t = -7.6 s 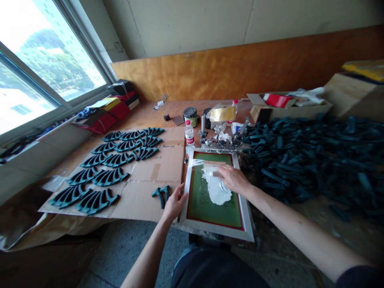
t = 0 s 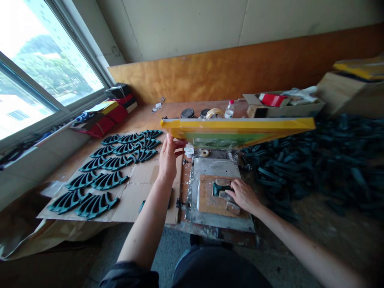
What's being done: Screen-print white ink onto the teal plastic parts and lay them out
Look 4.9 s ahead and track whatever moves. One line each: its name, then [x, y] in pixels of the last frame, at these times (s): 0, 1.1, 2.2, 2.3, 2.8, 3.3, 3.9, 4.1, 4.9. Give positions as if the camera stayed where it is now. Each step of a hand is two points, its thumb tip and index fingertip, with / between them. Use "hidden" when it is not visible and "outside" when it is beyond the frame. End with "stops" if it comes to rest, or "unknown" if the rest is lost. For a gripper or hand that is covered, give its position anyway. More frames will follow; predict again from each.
screen-printing frame with green mesh: [223, 137] [228, 138] [228, 138] [228, 138] [225, 159] [219, 174] [214, 190] [215, 191] [221, 137]
small squeegee: hidden hidden hidden hidden [218, 137] [216, 172] [223, 188] [219, 158] hidden
teal plastic part: [167, 195] [167, 195] [147, 166] stops
teal plastic part: [161, 198] [161, 198] [142, 166] [143, 166] [145, 169] stops
teal plastic part: [154, 201] [154, 201] [137, 165] [138, 164] [140, 169] stops
teal plastic part: [142, 206] [142, 206] [130, 164] [132, 164] [135, 169] stops
teal plastic part: [221, 188] [142, 208] [125, 168] [126, 167] [129, 171] stops
teal plastic part: hidden [257, 176] [218, 187] [215, 187] [222, 188] hidden hidden hidden [201, 198]
left hand: [171, 139]/[181, 141] [155, 207]/[150, 208] [146, 176]/[142, 169] [149, 173]/[145, 165] [169, 149]/[183, 154] unknown
right hand: [229, 187]/[233, 188] [255, 177]/[256, 176] unknown

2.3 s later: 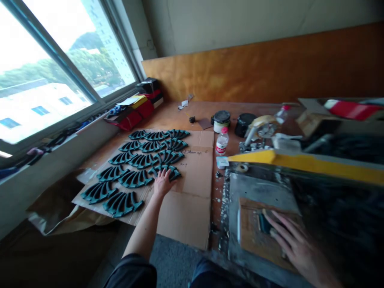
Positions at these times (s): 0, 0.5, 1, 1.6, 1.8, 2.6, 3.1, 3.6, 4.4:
screen-printing frame with green mesh: [295, 165] [289, 191] [272, 206] [256, 220] [263, 226] [288, 159] [288, 159] [289, 208] [254, 218]
small squeegee: hidden [320, 173] [305, 226] [343, 273] [324, 211] hidden hidden [325, 185] [309, 245]
teal plastic part: [161, 169] [165, 177] stops
teal plastic part: [266, 223] [285, 232] hidden hidden hidden [253, 239] [200, 223] [205, 228] [219, 239]
left hand: [176, 180]/[172, 170] [235, 178]/[245, 182] unknown
right hand: [275, 237]/[264, 222] [311, 233]/[299, 218] [282, 217]/[277, 216] [293, 242]/[279, 236] [289, 195]/[284, 174] [291, 245]/[285, 244] [326, 229]/[312, 209] [288, 229]/[294, 233] [296, 241]/[292, 246]

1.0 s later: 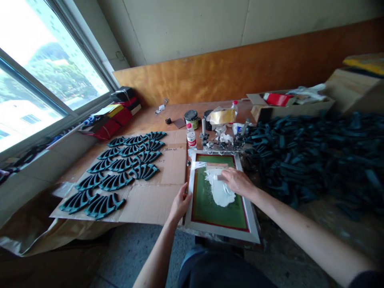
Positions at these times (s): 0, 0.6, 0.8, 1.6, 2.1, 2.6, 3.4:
screen-printing frame with green mesh: [224, 176] [218, 191] [219, 193] [225, 139] [225, 139] [224, 171] [217, 191]
small squeegee: [221, 175] [229, 191] [223, 161] hidden hidden [225, 147] [226, 188]
teal plastic part: hidden hidden hidden [206, 200] [171, 202] [171, 201] [171, 198]
right hand: [226, 181]/[224, 181] [229, 194]/[222, 193] [225, 163]/[222, 150] [229, 197]/[227, 198] [254, 183]/[247, 172] [232, 189]/[237, 191] [232, 194]/[230, 198]

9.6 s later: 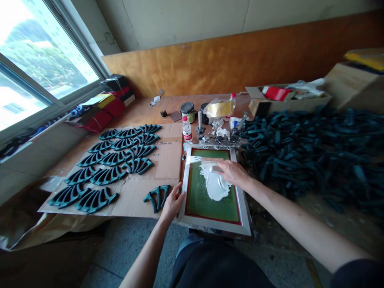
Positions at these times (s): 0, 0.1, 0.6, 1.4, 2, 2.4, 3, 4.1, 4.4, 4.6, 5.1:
screen-printing frame with green mesh: [212, 185] [212, 184] [212, 185] [227, 131] [227, 131] [227, 131] [227, 131] [211, 185] [212, 186] [213, 185] [225, 132]
small squeegee: [217, 167] [219, 179] [225, 198] hidden hidden hidden hidden [224, 194] [221, 193] [216, 170] hidden
teal plastic part: hidden hidden hidden [218, 183] [140, 207] [147, 201] hidden [146, 203] stops
teal plastic part: hidden hidden hidden hidden hidden [276, 183] [227, 182] hidden hidden hidden [221, 186]
left hand: [186, 192]/[182, 184] [185, 192]/[182, 185] [185, 191]/[183, 186] [183, 156]/[188, 155] [144, 200]/[150, 208] [151, 199]/[151, 209] [166, 136]/[172, 138] [185, 192]/[183, 184] [185, 192]/[183, 184] [184, 191]/[180, 181] [165, 130]/[177, 135]
right hand: [221, 173]/[219, 172] [225, 182]/[221, 185] [227, 196]/[221, 196] [224, 183]/[227, 185] unknown

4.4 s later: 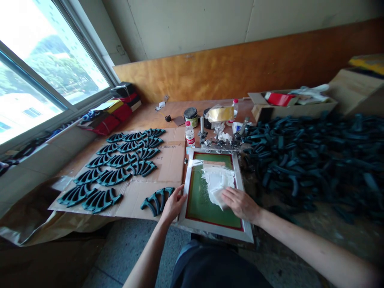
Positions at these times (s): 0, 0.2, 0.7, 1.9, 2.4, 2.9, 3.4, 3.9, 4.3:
screen-printing frame with green mesh: [214, 190] [214, 189] [226, 136] [233, 138] [233, 138] [233, 138] [233, 138] [214, 190] [214, 190]
small squeegee: [222, 197] [218, 173] hidden hidden hidden hidden hidden [222, 163] [222, 192]
teal plastic part: [170, 192] [170, 192] [170, 192] [170, 192] [164, 194] [143, 183] stops
teal plastic part: [163, 196] [163, 196] [163, 196] [163, 196] [159, 195] [139, 183] stops
teal plastic part: [156, 200] [156, 200] [156, 200] [156, 200] [152, 196] [133, 182] [133, 186] stops
teal plastic part: [148, 205] [148, 205] [148, 205] [148, 205] [145, 200] [125, 182] [127, 186] stops
teal plastic part: hidden hidden [222, 189] [142, 207] [138, 206] [118, 186] stops
teal plastic part: hidden hidden hidden [238, 184] [218, 190] [217, 190] [217, 190] hidden hidden
left hand: [187, 195]/[185, 187] [186, 193]/[183, 184] [169, 134]/[180, 139] [147, 205]/[144, 210] [169, 203]/[161, 198] [141, 194]/[137, 188] [160, 155]/[161, 150] [185, 186]/[183, 180] [187, 190]/[184, 183]
right hand: [228, 197]/[221, 198] [220, 182]/[213, 173] [233, 182]/[239, 183] [239, 188]/[238, 182] [226, 193]/[219, 189] unknown

